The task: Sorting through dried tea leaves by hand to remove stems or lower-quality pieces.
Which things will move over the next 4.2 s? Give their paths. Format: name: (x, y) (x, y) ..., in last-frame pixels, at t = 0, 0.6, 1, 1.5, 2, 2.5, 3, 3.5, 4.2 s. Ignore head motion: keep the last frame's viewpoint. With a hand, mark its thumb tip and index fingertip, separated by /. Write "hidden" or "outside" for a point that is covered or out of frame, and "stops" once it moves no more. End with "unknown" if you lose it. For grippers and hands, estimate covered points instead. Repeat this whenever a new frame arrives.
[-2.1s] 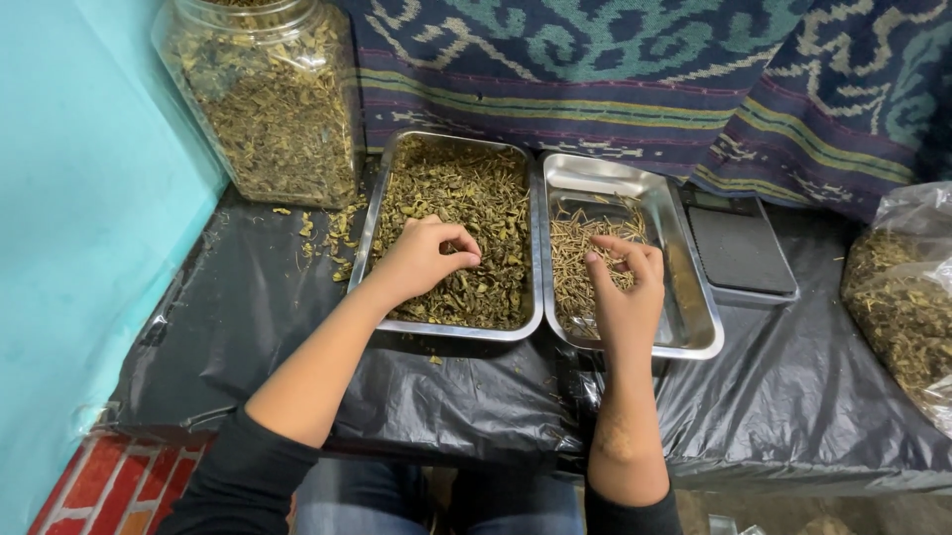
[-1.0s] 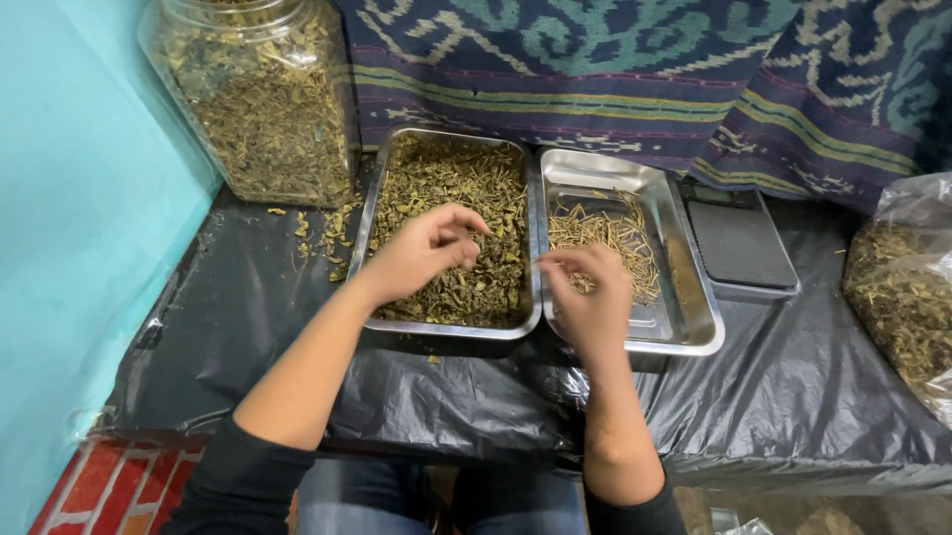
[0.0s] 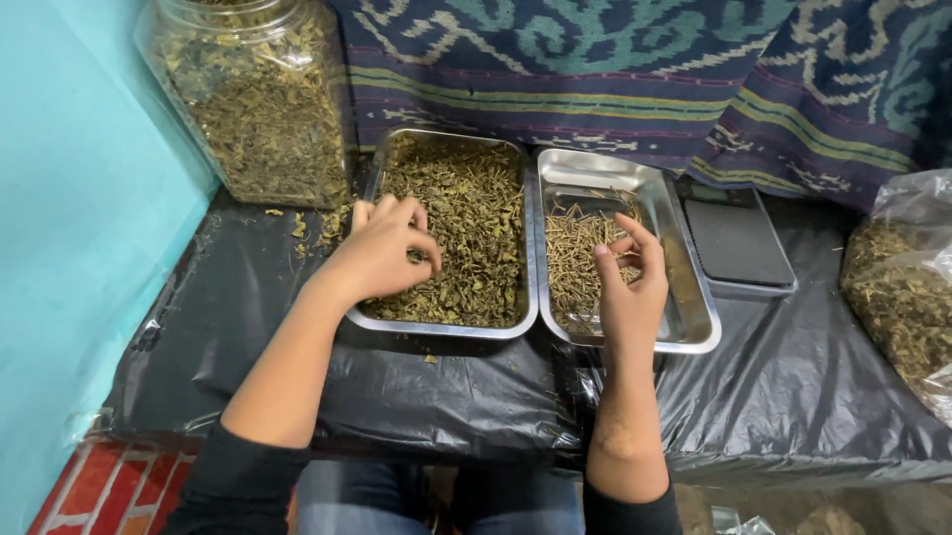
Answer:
thin tea stem: hidden hidden (461, 272) (484, 264) hidden hidden hidden hidden hidden
thin tea stem: hidden hidden hidden hidden hidden hidden hidden (462, 271) (493, 284)
left hand: (429, 266)/(431, 273) (424, 296)/(424, 293) (459, 273)/(454, 275) (481, 294)/(485, 253) (453, 278)/(464, 279) (457, 256)/(454, 259) (427, 300)/(416, 298) (454, 271)/(449, 273) (500, 285)/(491, 279)
right hand: (599, 249)/(623, 217) (595, 251)/(616, 222) (556, 260)/(560, 241) (489, 288)/(485, 267) (601, 257)/(606, 242) (590, 254)/(625, 217) (623, 250)/(649, 224) (615, 246)/(635, 221) (487, 294)/(486, 288)

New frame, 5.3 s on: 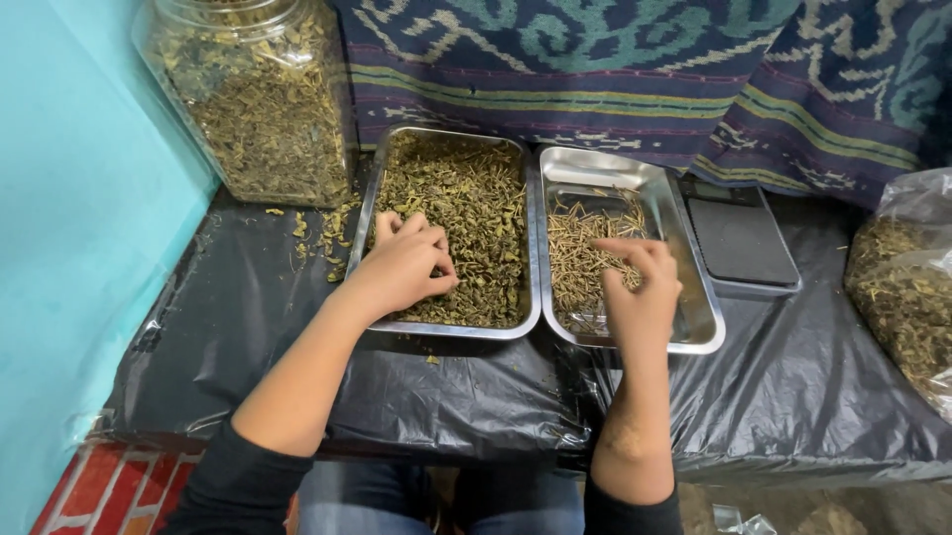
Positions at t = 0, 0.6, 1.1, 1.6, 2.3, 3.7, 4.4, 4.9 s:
thin tea stem: (455, 279) (507, 284) hidden hidden hidden hidden hidden hidden
left hand: (455, 280)/(440, 285) (499, 285)/(485, 283) (461, 276)/(468, 266) (463, 261)/(456, 265) (459, 278)/(461, 278) (430, 298)/(431, 294) (452, 247)/(456, 251) (444, 285)/(436, 275)
right hand: (614, 274)/(595, 246) (514, 290)/(517, 289) (565, 268)/(609, 288) (556, 267)/(587, 285) (571, 260)/(580, 255) (585, 277)/(596, 290) (570, 269)/(576, 278) (566, 270)/(573, 276)

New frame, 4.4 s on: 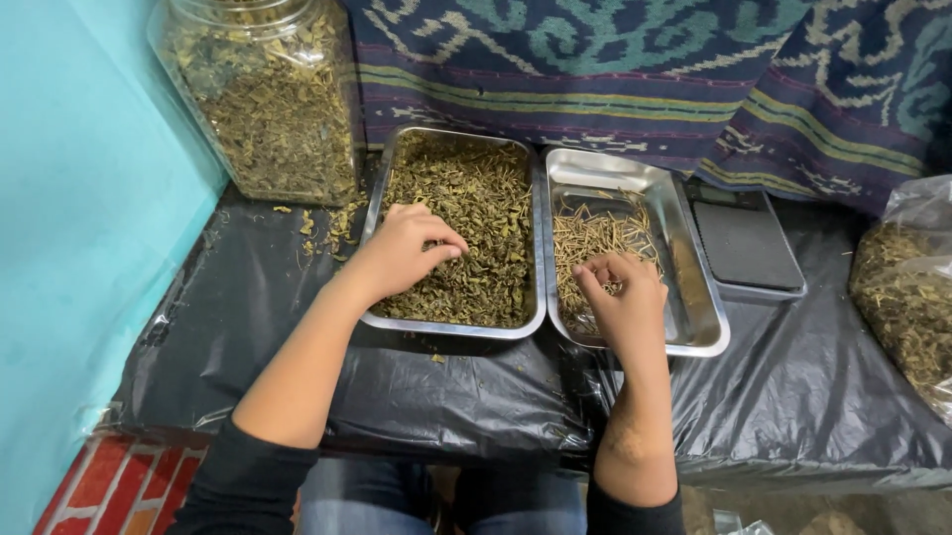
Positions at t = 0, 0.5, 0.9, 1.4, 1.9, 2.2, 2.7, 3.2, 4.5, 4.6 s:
thin tea stem: hidden hidden hidden hidden hidden hidden (473, 286) (513, 290) hidden hidden
left hand: (458, 248)/(462, 252) (450, 285)/(441, 276) (457, 272)/(449, 274) (462, 275)/(452, 278) (472, 273)/(465, 273) (446, 263)/(438, 266) (472, 284)/(458, 290) (507, 289)/(514, 281) (452, 246)/(448, 243) (460, 254)/(470, 245)
right hand: (575, 271)/(582, 280) (572, 272)/(578, 279) (569, 273)/(575, 279) (564, 272)/(571, 279) (538, 281)/(543, 279) (536, 282)/(541, 280) (536, 283)/(541, 281) (509, 299)/(511, 295) (589, 267)/(615, 285) (589, 267)/(613, 283)

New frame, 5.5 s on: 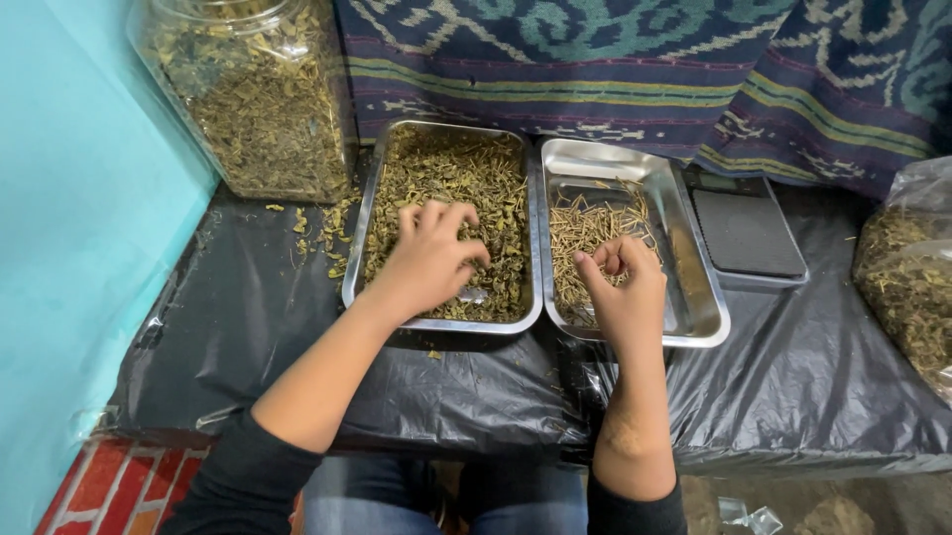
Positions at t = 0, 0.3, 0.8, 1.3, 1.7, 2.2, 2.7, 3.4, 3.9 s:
thin tea stem: hidden hidden (491, 280) (511, 276) hidden hidden hidden hidden hidden
left hand: (465, 268)/(478, 269) (480, 292)/(477, 285) (488, 279)/(476, 282) (505, 278)/(496, 275) (483, 287)/(502, 279) (486, 257)/(486, 259) (481, 290)/(480, 284) (493, 267)/(500, 259) (467, 273)/(465, 273)
right hand: (578, 257)/(600, 269) (572, 258)/(593, 271) (569, 258)/(589, 269) (518, 282)/(520, 278) (667, 268)/(689, 263) (603, 263)/(618, 256) (584, 263)/(597, 256) (552, 266)/(561, 255) (535, 276)/(541, 264)

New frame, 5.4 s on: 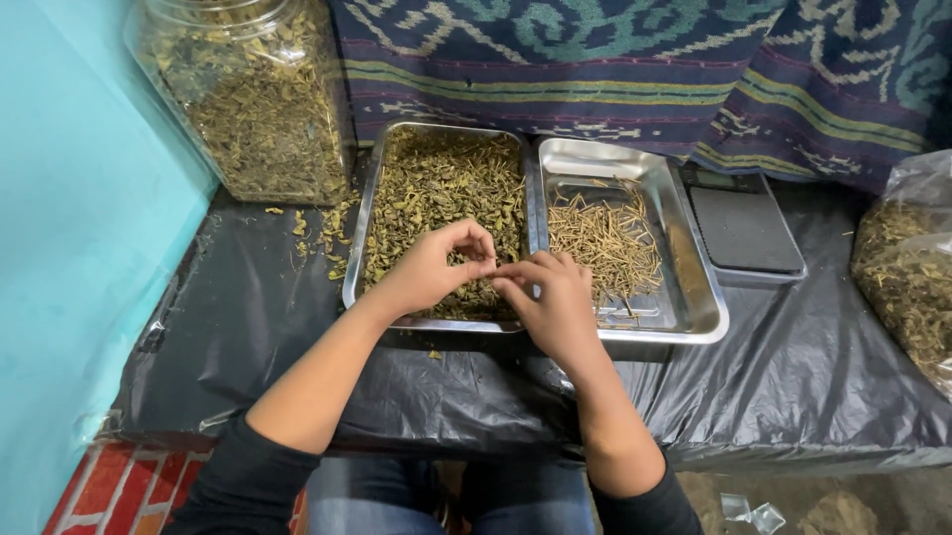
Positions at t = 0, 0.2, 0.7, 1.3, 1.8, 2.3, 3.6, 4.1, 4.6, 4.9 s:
thin tea stem: (492, 273) (528, 257) hidden hidden hidden hidden hidden hidden hidden hidden
thin tea stem: hidden hidden (489, 292) (509, 276) hidden hidden hidden hidden hidden hidden
thin tea stem: hidden hidden hidden hidden hidden hidden (479, 257) (505, 282) hidden hidden
left hand: (494, 271)/(493, 259) (473, 273)/(490, 269) (486, 297)/(480, 293) (506, 278)/(496, 275) (378, 250)/(383, 242) (462, 261)/(460, 253) (477, 259)/(470, 254) (508, 284)/(499, 276) (423, 206)/(431, 189) (440, 225)/(449, 216)
right hand: (495, 286)/(495, 280) (533, 265)/(527, 259) (523, 269)/(519, 260) (512, 282)/(515, 281) (646, 276)/(667, 263) (610, 269)/(624, 259) (546, 270)/(543, 260) (508, 280)/(510, 284) (589, 254)/(612, 258) (584, 255)/(600, 252)

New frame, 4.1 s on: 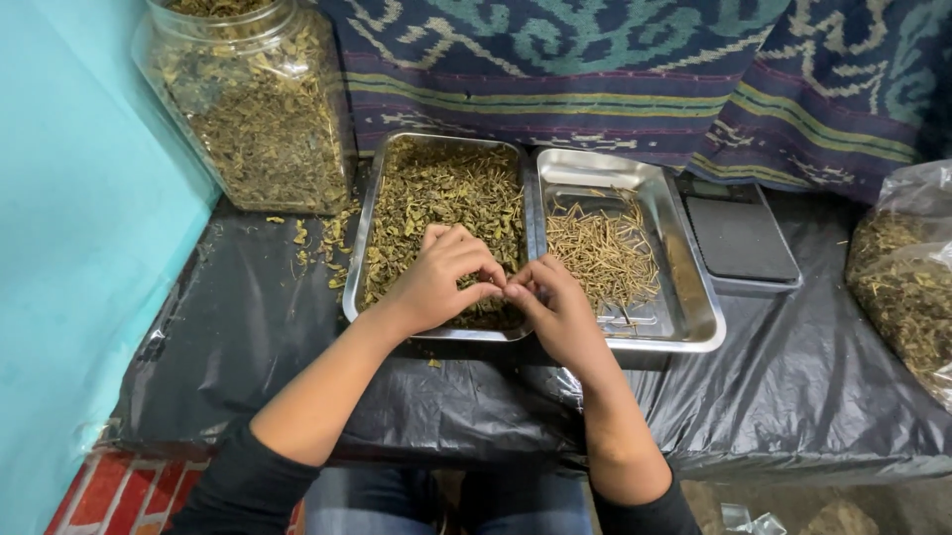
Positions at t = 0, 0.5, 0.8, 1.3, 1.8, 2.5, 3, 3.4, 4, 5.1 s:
thin tea stem: hidden hidden hidden (450, 242) (489, 267) hidden hidden hidden hidden hidden
left hand: (507, 292)/(498, 283) (423, 215)/(432, 198) (440, 234)/(449, 225) (447, 245)/(443, 242) (476, 259)/(478, 260) (455, 209)/(449, 182) (502, 195)/(482, 162) (494, 191)/(479, 181) (480, 183)/(483, 195) (458, 226)/(455, 222)
right hand: (507, 288)/(509, 292) (587, 262)/(610, 266) (582, 263)/(597, 260) (568, 265)/(584, 258) (497, 282)/(503, 275) (595, 254)/(625, 248) (579, 256)/(602, 248) (578, 256)/(596, 248) (569, 256)/(588, 245) (564, 199)/(563, 184)

